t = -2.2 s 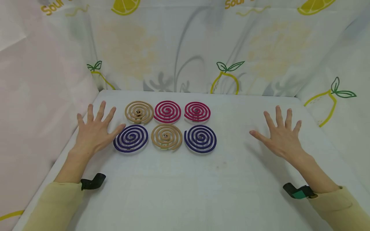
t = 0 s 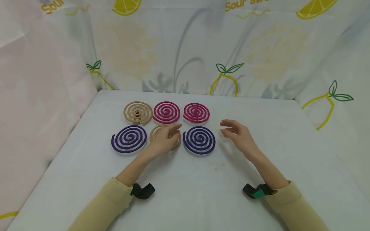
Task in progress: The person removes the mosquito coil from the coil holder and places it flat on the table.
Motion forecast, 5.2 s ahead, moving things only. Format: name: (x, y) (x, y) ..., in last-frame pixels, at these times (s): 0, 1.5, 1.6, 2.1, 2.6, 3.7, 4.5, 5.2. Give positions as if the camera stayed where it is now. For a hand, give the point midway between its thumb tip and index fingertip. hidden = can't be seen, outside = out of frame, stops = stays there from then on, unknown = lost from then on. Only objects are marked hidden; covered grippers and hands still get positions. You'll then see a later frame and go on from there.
purple mosquito coil: (199, 140) (200, 139) (200, 139) (200, 139) (200, 137) (208, 125) (216, 109) (218, 101)
left hand: (177, 129) (178, 132) (178, 132) (179, 132) (181, 132) (188, 121) (199, 108) (201, 101)
right hand: (219, 126) (211, 135) (211, 134) (211, 134) (211, 135) (220, 123) (228, 108) (230, 100)

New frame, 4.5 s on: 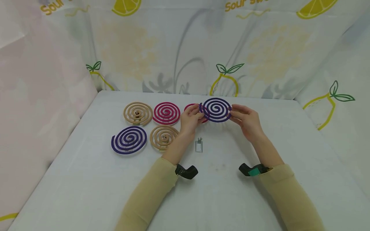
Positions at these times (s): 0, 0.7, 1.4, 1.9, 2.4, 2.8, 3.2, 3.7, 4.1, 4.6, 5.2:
purple mosquito coil: (216, 110) (219, 101) (223, 100) (225, 102) (226, 108) (225, 107) stops
left hand: (199, 108) (201, 101) (206, 101) (211, 104) (214, 108) (215, 109) (215, 109) (215, 110) (216, 110) (215, 103) (182, 101)
right hand: (229, 108) (231, 101) (234, 99) (237, 102) (236, 108) (236, 109) (235, 109) (234, 109) (233, 109) (233, 105) (232, 99)

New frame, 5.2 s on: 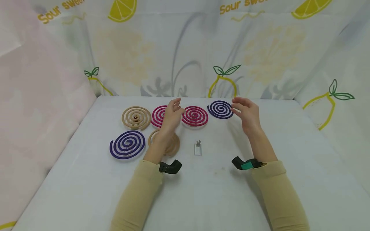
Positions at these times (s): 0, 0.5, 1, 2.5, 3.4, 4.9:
left hand: (180, 103) (177, 108) (180, 112) (180, 116) (180, 114) (185, 111)
right hand: (230, 100) (217, 104) (209, 112) (206, 117) (206, 116) (211, 112)

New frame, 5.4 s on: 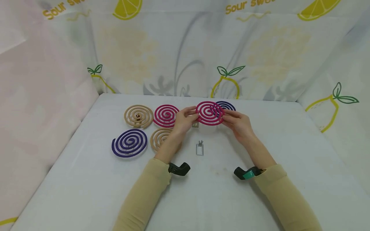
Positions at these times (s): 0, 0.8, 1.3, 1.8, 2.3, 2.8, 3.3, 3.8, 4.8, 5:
pink mosquito coil: (210, 113) (225, 115) (230, 119) (229, 123) (228, 126) (228, 129) (228, 131) (228, 130) stops
left hand: (195, 110) (209, 113) (213, 117) (214, 121) (210, 123) stops
right hand: (221, 113) (237, 114) (242, 115) (242, 118) stops

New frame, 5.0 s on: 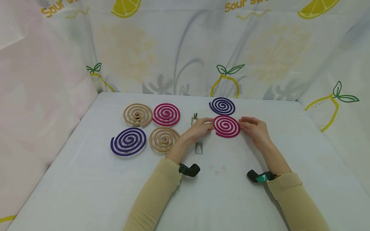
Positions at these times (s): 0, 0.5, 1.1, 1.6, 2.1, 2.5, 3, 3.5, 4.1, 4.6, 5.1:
left hand: (211, 123) (211, 123) (192, 120) (162, 122) (149, 121) (149, 126) (151, 129) stops
right hand: (240, 119) (240, 118) (217, 118) (197, 121) (184, 121) (180, 129) (178, 135) stops

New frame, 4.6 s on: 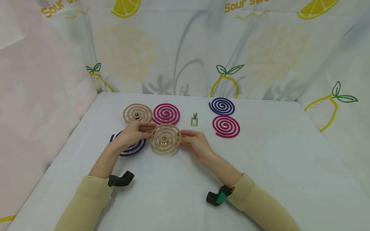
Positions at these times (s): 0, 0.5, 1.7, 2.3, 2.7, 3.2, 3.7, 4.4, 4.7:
tan mosquito coil: (165, 138) (166, 137) (169, 132) (173, 130) (182, 130) (196, 131) (212, 134) (226, 137) (229, 137)
left hand: (150, 131) (151, 130) (152, 126) (155, 125) (163, 124) (178, 125) (194, 128) (208, 132) (211, 132)
right hand: (177, 136) (178, 135) (180, 129) (184, 127) (193, 125) (208, 127) (222, 129) (237, 131) (239, 130)

